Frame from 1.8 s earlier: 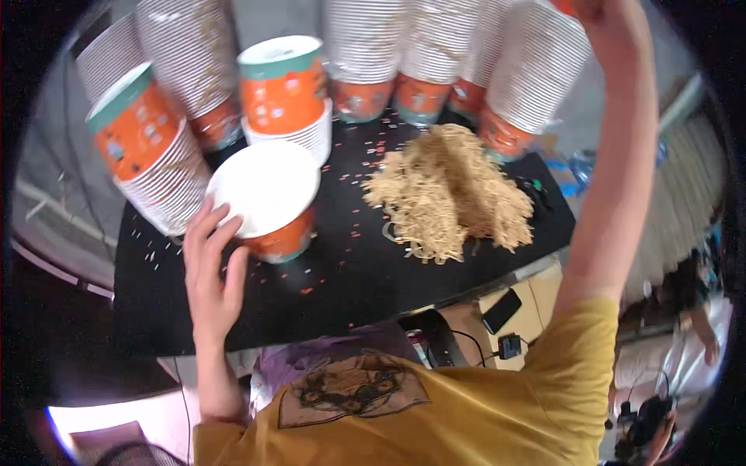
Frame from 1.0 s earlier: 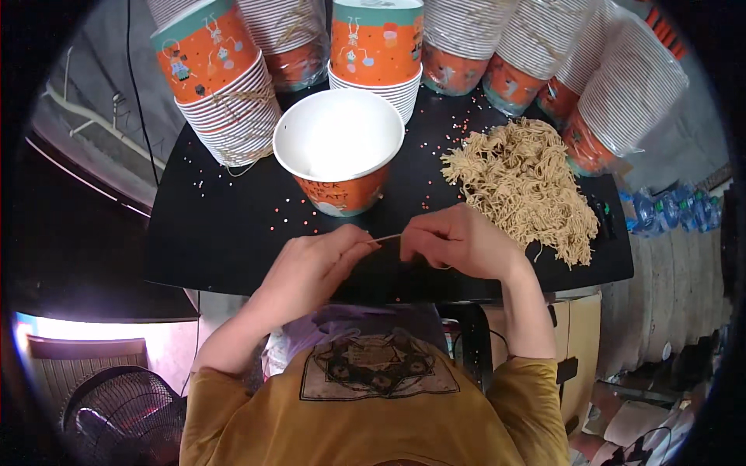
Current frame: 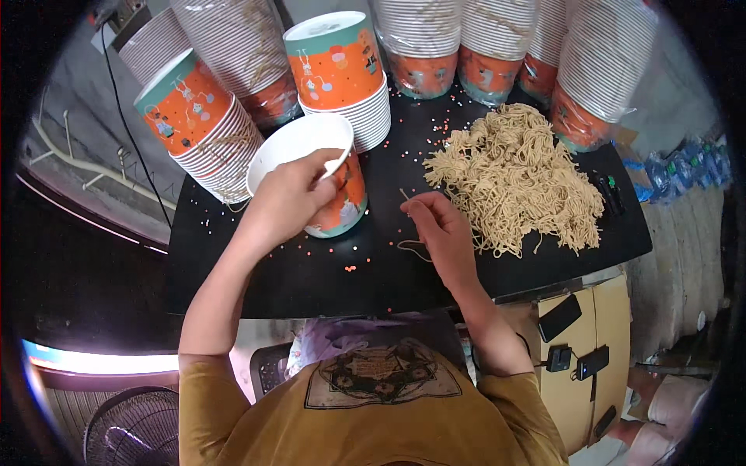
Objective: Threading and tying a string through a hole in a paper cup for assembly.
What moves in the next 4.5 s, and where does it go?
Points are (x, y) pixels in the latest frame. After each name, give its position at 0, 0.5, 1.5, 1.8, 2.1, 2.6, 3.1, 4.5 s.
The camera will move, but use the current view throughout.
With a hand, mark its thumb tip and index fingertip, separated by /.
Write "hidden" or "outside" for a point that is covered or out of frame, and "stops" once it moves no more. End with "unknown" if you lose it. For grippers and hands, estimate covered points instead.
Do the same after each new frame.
orange paper cup with white interior: (312, 175) (297, 190) (302, 191) (309, 193) (312, 193) (311, 188) (326, 188) (332, 183)
piece of tan string: (409, 233) (341, 201) (345, 200) (352, 212) (345, 197) (377, 183) (376, 167) (396, 170)
left hand: (329, 186)/(333, 161) (295, 228)/(320, 176) (307, 232)/(334, 180) (330, 206)/(345, 186) (344, 202)/(343, 204) (353, 152)/(356, 157) (376, 175)/(374, 183) (377, 166)/(381, 167)
right hand: (411, 206)/(406, 210) (349, 211)/(356, 209) (351, 206)/(356, 208) (356, 207)/(361, 211) (356, 210)/(364, 212) (400, 185)/(404, 180) (372, 152)/(372, 143) (409, 157)/(404, 155)

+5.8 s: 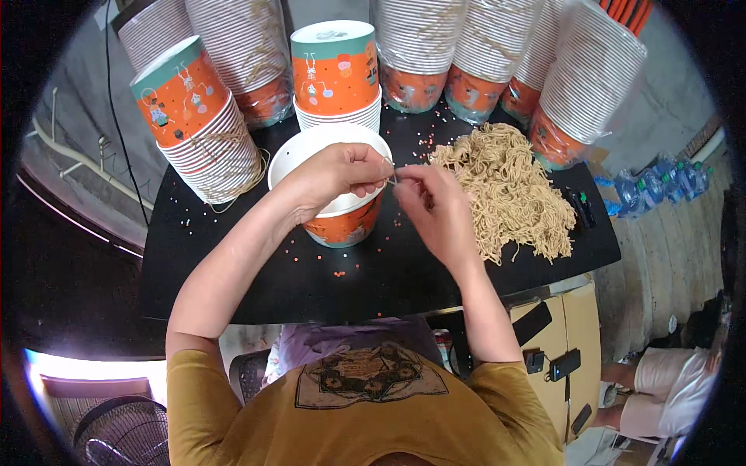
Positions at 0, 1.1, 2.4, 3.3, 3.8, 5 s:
left hand: (387, 171)/(386, 180) (388, 171)/(391, 169) (386, 182)/(389, 161) (385, 188)/(388, 179) (382, 183)/(384, 179) (390, 182)/(388, 170)
right hand: (406, 189)/(406, 179) (379, 198)/(381, 194) (394, 182)/(397, 185) (396, 186)/(403, 183) (397, 188)/(406, 184) (396, 192)/(405, 187)

